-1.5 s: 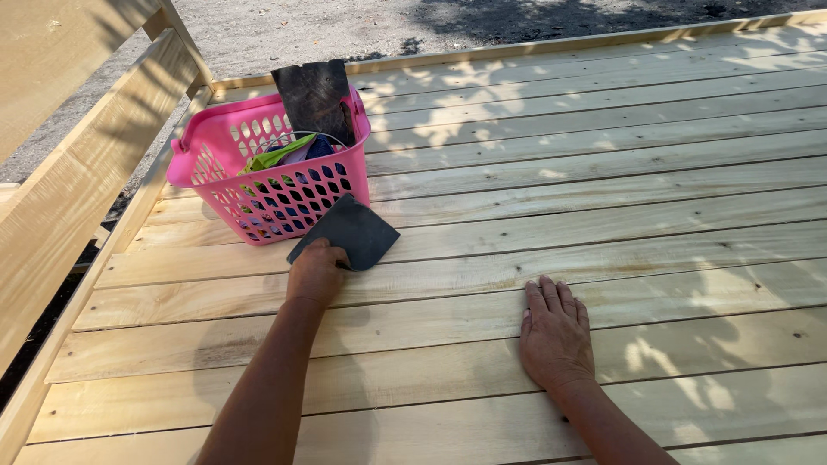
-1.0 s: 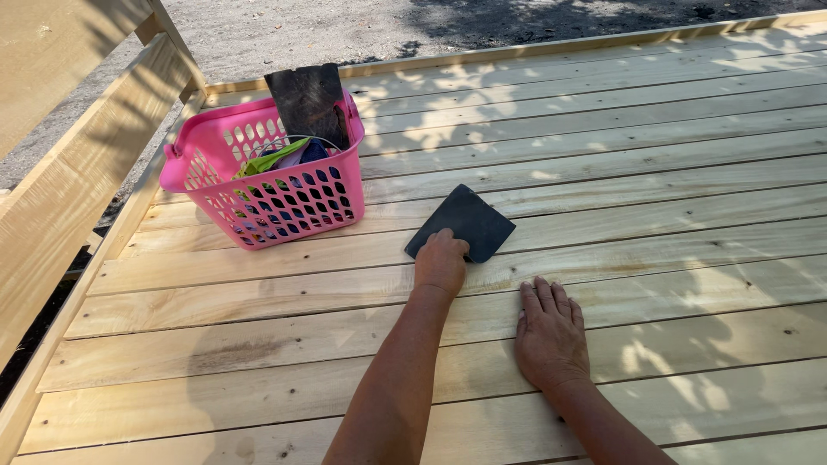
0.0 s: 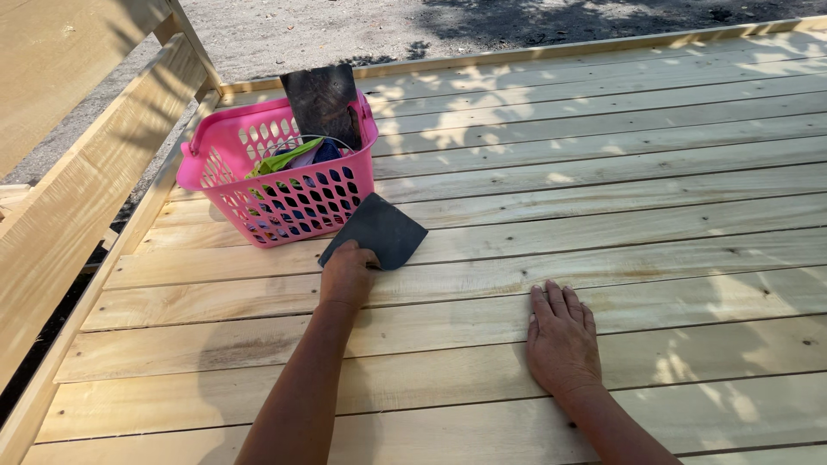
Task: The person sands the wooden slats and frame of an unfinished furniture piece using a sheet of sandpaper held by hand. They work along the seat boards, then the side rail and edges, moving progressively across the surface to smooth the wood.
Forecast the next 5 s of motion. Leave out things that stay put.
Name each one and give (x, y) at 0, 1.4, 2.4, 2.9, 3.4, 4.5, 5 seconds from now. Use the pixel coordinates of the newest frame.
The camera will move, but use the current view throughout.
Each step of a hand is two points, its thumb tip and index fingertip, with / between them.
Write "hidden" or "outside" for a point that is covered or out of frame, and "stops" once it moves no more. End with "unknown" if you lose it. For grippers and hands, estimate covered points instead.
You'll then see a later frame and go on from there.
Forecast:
dark gray sandpaper sheet: (375, 232) (353, 235) (427, 230) (389, 233) (380, 234) (465, 227) (474, 227)
left hand: (368, 268)/(379, 262) (349, 276)/(360, 263) (416, 265)/(431, 261) (382, 269)/(396, 262) (377, 267)/(388, 263) (452, 259)/(468, 258) (465, 258)/(478, 254)
right hand: (532, 316)/(539, 286) (477, 276)/(459, 261) (524, 284)/(526, 262) (521, 282)/(526, 260) (524, 281)/(527, 261) (534, 283)/(534, 262) (533, 281)/(532, 262)

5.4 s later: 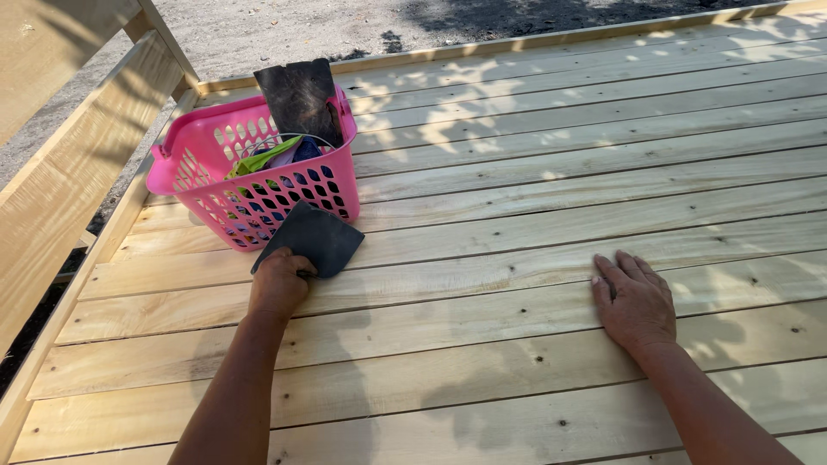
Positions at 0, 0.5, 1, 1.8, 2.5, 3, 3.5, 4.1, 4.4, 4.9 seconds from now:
dark gray sandpaper sheet: (309, 240) (429, 224) (564, 207) (593, 201) (555, 207) (623, 200) (640, 196) (638, 197) (542, 209) (729, 189)
left hand: (300, 274)/(314, 268) (417, 259)/(431, 252) (551, 237)/(565, 233) (579, 236)/(594, 230) (547, 243)/(558, 239) (611, 235)/(624, 229) (629, 231)/(641, 227) (631, 236)/(642, 233) (534, 245)/(546, 239) (733, 210)/(738, 211)
right hand: (595, 278)/(598, 253) (592, 272)/(590, 252) (589, 278)/(586, 257) (687, 257)/(678, 237) (684, 260)/(675, 239) (685, 263)/(675, 240) (680, 261)/(675, 239) (681, 266)/(673, 240) (685, 264)/(672, 240) (777, 261)/(774, 233)

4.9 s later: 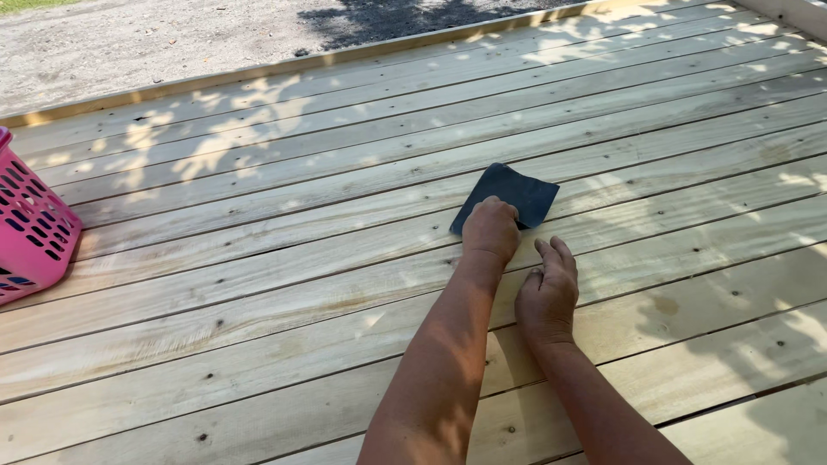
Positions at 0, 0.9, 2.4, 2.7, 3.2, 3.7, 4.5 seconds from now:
dark gray sandpaper sheet: (505, 199) (484, 202) (495, 200) (524, 194) (543, 192) (305, 208) (411, 186)
left hand: (511, 221)/(517, 221) (478, 233)/(490, 230) (494, 235)/(505, 231) (521, 225)/(530, 226) (541, 221)/(553, 218) (304, 240)/(317, 230) (403, 222)/(419, 211)
right hand: (541, 272)/(541, 242) (586, 266)/(577, 247) (577, 267)/(569, 246) (584, 265)/(572, 246) (579, 268)/(570, 245) (578, 271)/(567, 244) (573, 272)/(560, 244)

